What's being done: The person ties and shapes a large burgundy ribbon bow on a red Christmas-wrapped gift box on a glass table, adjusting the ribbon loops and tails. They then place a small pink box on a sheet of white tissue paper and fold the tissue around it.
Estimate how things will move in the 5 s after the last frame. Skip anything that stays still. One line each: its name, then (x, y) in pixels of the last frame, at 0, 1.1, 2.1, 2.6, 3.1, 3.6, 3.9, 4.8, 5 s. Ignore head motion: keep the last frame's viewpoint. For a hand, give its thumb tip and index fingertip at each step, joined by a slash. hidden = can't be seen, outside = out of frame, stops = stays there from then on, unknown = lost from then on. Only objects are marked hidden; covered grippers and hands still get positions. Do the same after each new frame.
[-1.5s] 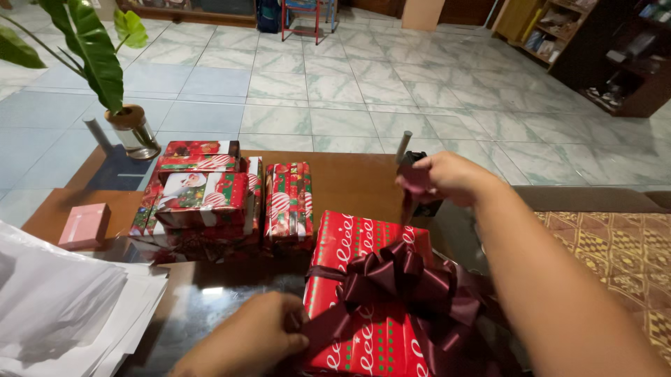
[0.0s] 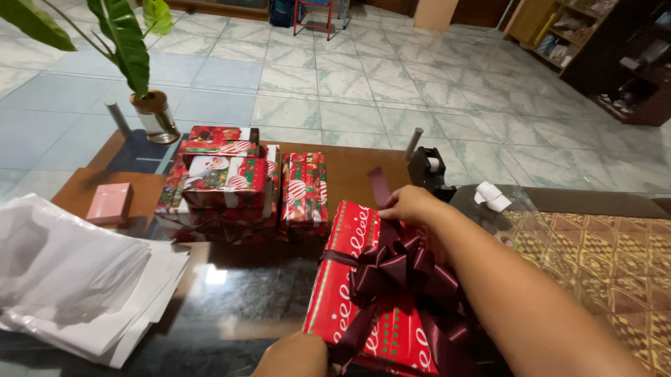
burgundy satin ribbon bow: (404, 274) (416, 273) (410, 270) (417, 270) (423, 270) (428, 270) (420, 273) (415, 276) (410, 279)
left hand: (336, 376)/(322, 358) (431, 360)/(452, 339) (347, 372)/(362, 371) (475, 350)/(457, 317) (415, 304)/(412, 289) (440, 348)/(455, 331) (488, 347)/(496, 319) outside/(392, 373) outside
right hand: (382, 218)/(392, 206) (503, 284)/(494, 269) (507, 217)/(498, 198) (499, 317)/(481, 274) (501, 275)/(485, 276) (500, 245)/(489, 234) (504, 253)/(490, 234) (477, 234)/(475, 224) (473, 239)/(469, 232)

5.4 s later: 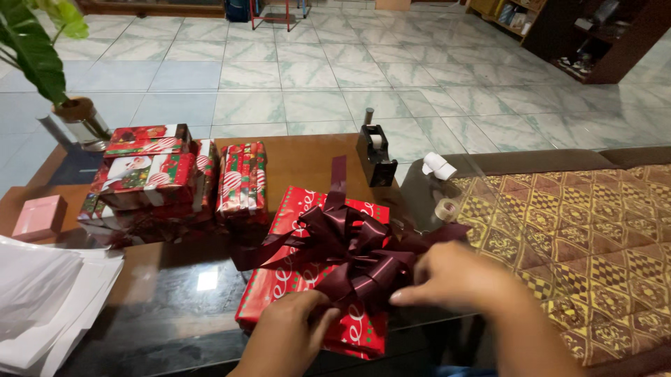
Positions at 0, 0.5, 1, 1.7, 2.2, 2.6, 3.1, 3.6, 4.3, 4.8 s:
burgundy satin ribbon bow: (351, 254) (348, 243) (352, 246) (348, 246) (352, 245) (352, 248) (353, 243) (355, 242) (353, 244) (356, 239)
left hand: (336, 316)/(324, 305) (322, 300)/(315, 298) (334, 345)/(340, 323) (331, 325)/(329, 319) (338, 322)/(339, 317) (337, 327)/(336, 320) (343, 324)/(339, 315) (345, 320)/(340, 310) (336, 326)/(331, 314) (343, 312)/(347, 290)
right hand: (409, 302)/(429, 293) (404, 251)/(387, 243) (398, 217)/(397, 225) (403, 165)/(398, 164) (402, 180)/(431, 156) (382, 220)/(390, 229) (364, 165)/(356, 163) (360, 164)/(373, 150) (386, 223)/(382, 223) (362, 179)/(366, 174)

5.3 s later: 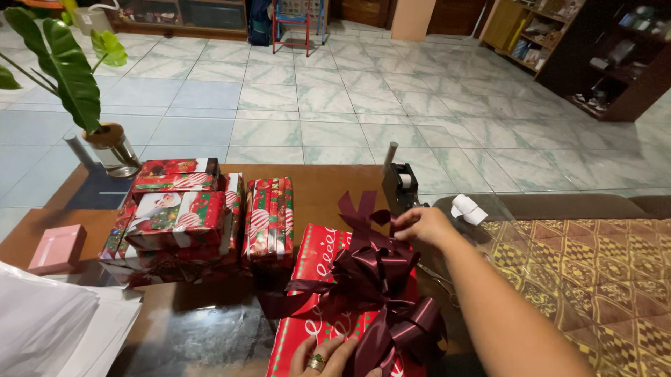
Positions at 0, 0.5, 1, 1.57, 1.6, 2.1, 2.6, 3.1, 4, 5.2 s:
red Christmas-wrapped gift box with white script: (348, 308) (348, 308) (348, 314) (358, 312) (357, 313) (354, 314) (364, 304) (364, 306) (363, 352) (351, 344)
burgundy satin ribbon bow: (383, 293) (385, 295) (388, 307) (391, 305) (390, 307) (385, 304) (406, 281) (388, 237) (358, 340) (345, 304)
left hand: (375, 369)/(349, 339) (377, 375)/(357, 345) outside/(378, 373) outside/(358, 370) outside/(357, 370) outside/(355, 365) outside/(355, 368) (336, 366)/(324, 313) (299, 322)/(288, 338) (331, 292)/(321, 294)
right hand: (398, 235)/(398, 224) (397, 236)/(400, 241) (393, 230)/(403, 253) (467, 237)/(420, 253) (472, 241)/(422, 253) (441, 255)/(414, 257) (464, 240)/(428, 243) (490, 232)/(448, 244) (425, 285)/(438, 279) (381, 304)/(375, 295)

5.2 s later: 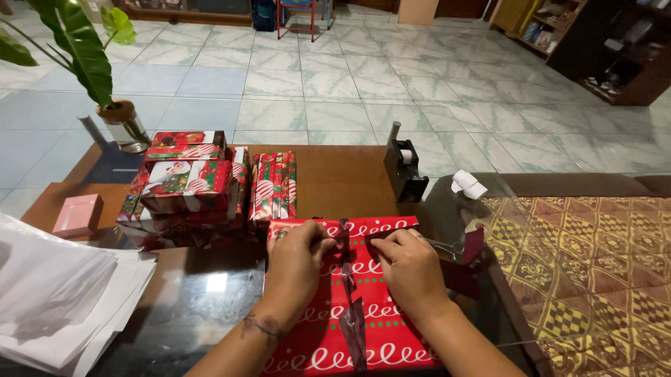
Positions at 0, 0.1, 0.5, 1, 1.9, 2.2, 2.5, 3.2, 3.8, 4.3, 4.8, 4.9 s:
small piece of clear tape: hidden hidden hidden hidden hidden hidden hidden hidden hidden (425, 182) (433, 171) (409, 179)
left hand: (333, 239)/(324, 241) (337, 243)/(329, 245) (340, 242)/(340, 241) (342, 251)/(346, 249) (357, 292)/(357, 249) (381, 302)/(355, 252) (390, 301)/(359, 249) (395, 302)/(362, 248) stops
right hand: (378, 250)/(373, 242) (378, 250)/(373, 240) (376, 253)/(369, 241) (373, 263)/(363, 251) (372, 271)/(373, 239) (381, 235)/(380, 199) (423, 160)/(431, 157) (430, 162)/(429, 165) (430, 182)/(435, 183) (423, 185)/(425, 189) (434, 171)/(440, 173) (415, 182)/(416, 184)

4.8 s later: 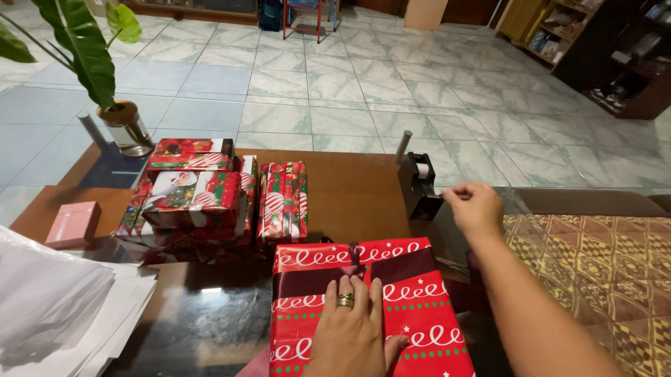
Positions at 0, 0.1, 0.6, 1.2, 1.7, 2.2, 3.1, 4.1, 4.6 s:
red Christmas-wrapped gift box with white script: (367, 312) (367, 312) (367, 312) (367, 312) (367, 312) (367, 312) (364, 323) (364, 299) (378, 334)
burgundy satin ribbon bow: (355, 272) (355, 274) (353, 275) (353, 276) (352, 276) (351, 277) (354, 271) (373, 270) (390, 317)
small piece of clear tape: (443, 194) (420, 204) (365, 273) (357, 271) (354, 264) (352, 265) hidden hidden hidden
left hand: (407, 341)/(369, 280) (406, 341)/(369, 280) (404, 339)/(368, 281) (403, 338)/(369, 282) (404, 340)/(370, 283) (403, 339)/(369, 282) (273, 268)/(266, 282) (257, 301)/(258, 269) (301, 338)/(288, 294)
right hand: (445, 193)/(451, 195) (426, 207)/(427, 208) (375, 278)/(369, 271) (367, 280)/(361, 268) (362, 278)/(358, 246) (361, 274)/(355, 244) (436, 254)/(428, 270) (478, 328)/(458, 283) (462, 341)/(464, 331)

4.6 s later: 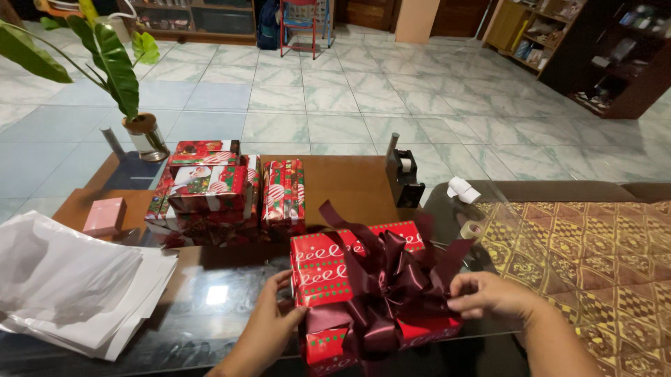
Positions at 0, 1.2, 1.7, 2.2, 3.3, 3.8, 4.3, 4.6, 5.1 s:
burgundy satin ribbon bow: (385, 288) (392, 297) (382, 294) (381, 291) (376, 285) (377, 288) (373, 289) (369, 284) (372, 283)
left hand: (306, 307)/(293, 271) (354, 237)/(387, 222) (335, 244)/(338, 244) (280, 285)/(274, 298) (273, 268)/(266, 263) (298, 253)/(296, 244) (264, 250)/(272, 244) (264, 247)/(269, 244) (250, 251)/(255, 250)
right hand: (450, 307)/(452, 299) (421, 257)/(418, 250) (411, 254)/(420, 253) (407, 239)/(413, 240) (401, 227)/(402, 228) (401, 229)/(403, 231) (404, 233)/(405, 235) (410, 236)/(413, 236) (408, 230)/(411, 231)

